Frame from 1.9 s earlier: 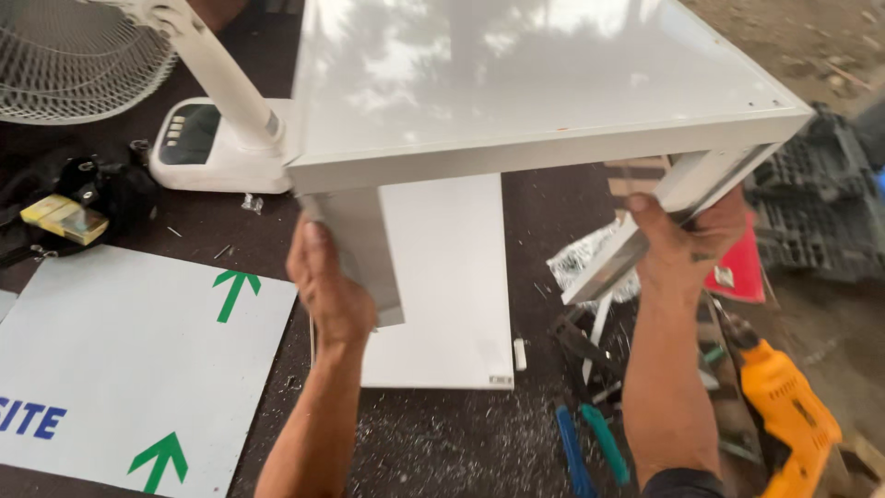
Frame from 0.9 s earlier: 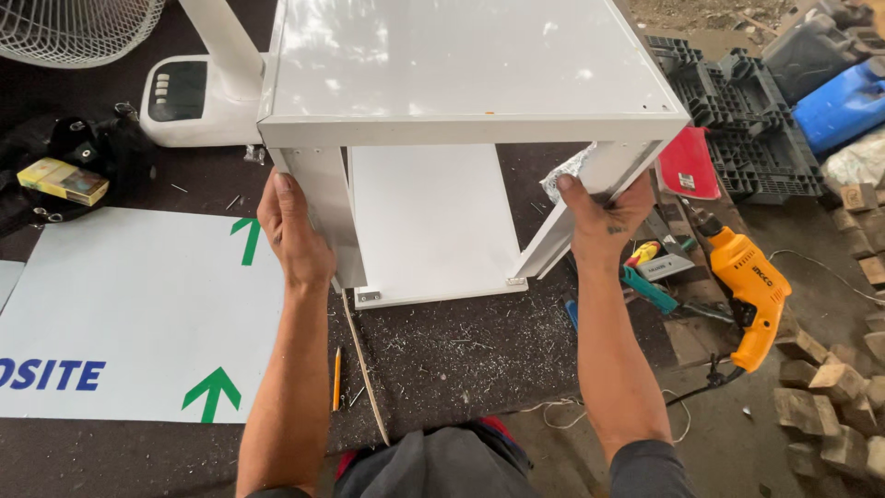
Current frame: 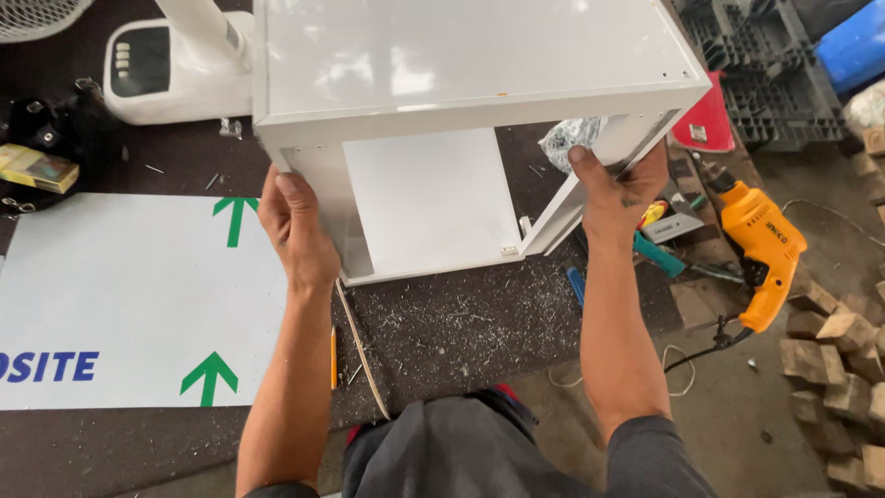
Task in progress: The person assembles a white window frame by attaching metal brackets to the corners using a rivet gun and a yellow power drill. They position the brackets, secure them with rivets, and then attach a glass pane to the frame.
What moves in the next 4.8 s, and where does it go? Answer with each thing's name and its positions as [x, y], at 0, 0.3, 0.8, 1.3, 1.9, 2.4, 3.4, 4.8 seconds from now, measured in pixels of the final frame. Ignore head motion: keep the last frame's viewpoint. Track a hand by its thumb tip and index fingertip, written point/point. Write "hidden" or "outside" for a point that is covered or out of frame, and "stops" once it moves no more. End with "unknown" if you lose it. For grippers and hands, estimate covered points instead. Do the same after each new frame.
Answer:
white aluminium cabinet frame with glossy top panel: [463, 69] [463, 76] [401, 80] [430, 119] [439, 167] [441, 174] [429, 193] [421, 197]
left hand: [285, 182]/[314, 194] [261, 174]/[293, 200] [190, 198]/[245, 187] [239, 212]/[274, 233] [266, 253]/[291, 253] [250, 264]/[274, 277] [325, 284]/[328, 294] [335, 289]/[343, 301]
right hand: [575, 150]/[617, 119] [578, 139]/[618, 118] [551, 132]/[597, 106] [549, 166]/[573, 154] [534, 201]/[563, 176] [538, 202]/[565, 180] [518, 220]/[541, 201] [526, 214]/[539, 200]

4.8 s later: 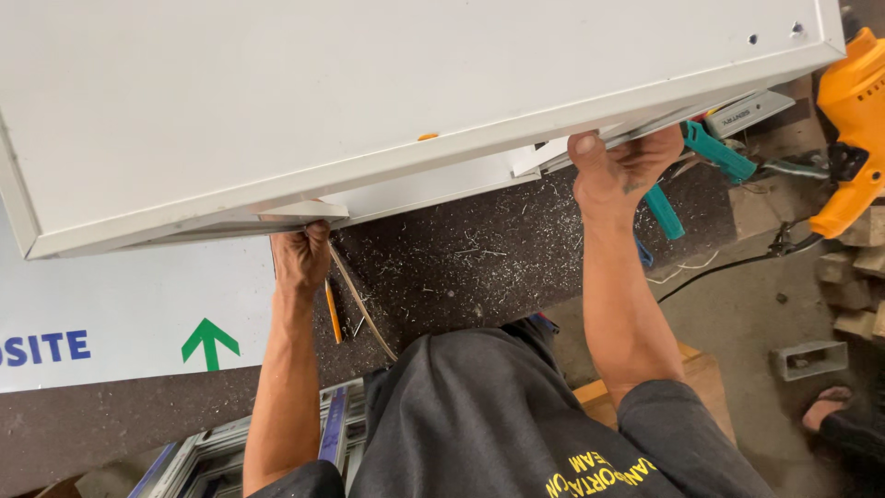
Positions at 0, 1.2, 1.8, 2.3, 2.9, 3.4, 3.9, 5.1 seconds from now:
white aluminium cabinet frame with glossy top panel: [415, 90] [420, 91] [421, 94] [414, 121] [428, 131] [432, 156] [471, 128] [338, 283]
left hand: [315, 226]/[332, 227] [323, 220]/[331, 228] [400, 259]/[374, 246] [499, 186]/[495, 177] [487, 193]/[484, 184] [494, 194]/[494, 184] [509, 203]/[505, 187] [473, 195]/[473, 176]
right hand: [586, 140]/[610, 102] [585, 140]/[603, 108] [582, 144]/[575, 146] [574, 174]/[572, 196] [556, 180]/[557, 173] [576, 179]/[555, 166] [581, 177]/[550, 170] [515, 201]/[536, 160]

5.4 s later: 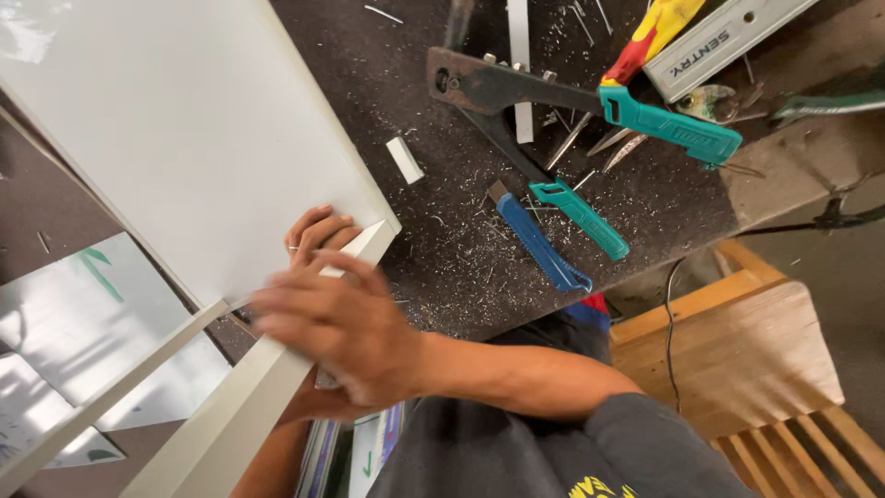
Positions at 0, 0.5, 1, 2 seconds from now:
white aluminium cabinet frame with glossy top panel: [207, 422] [251, 393] [253, 390] [294, 380]
left hand: [366, 247]/[358, 227] [363, 248]/[354, 226] [304, 430]/[312, 384] [308, 434]/[309, 422]
right hand: [287, 387]/[294, 315] [275, 347]/[285, 333] [270, 328]/[276, 330] [280, 349]/[286, 335]

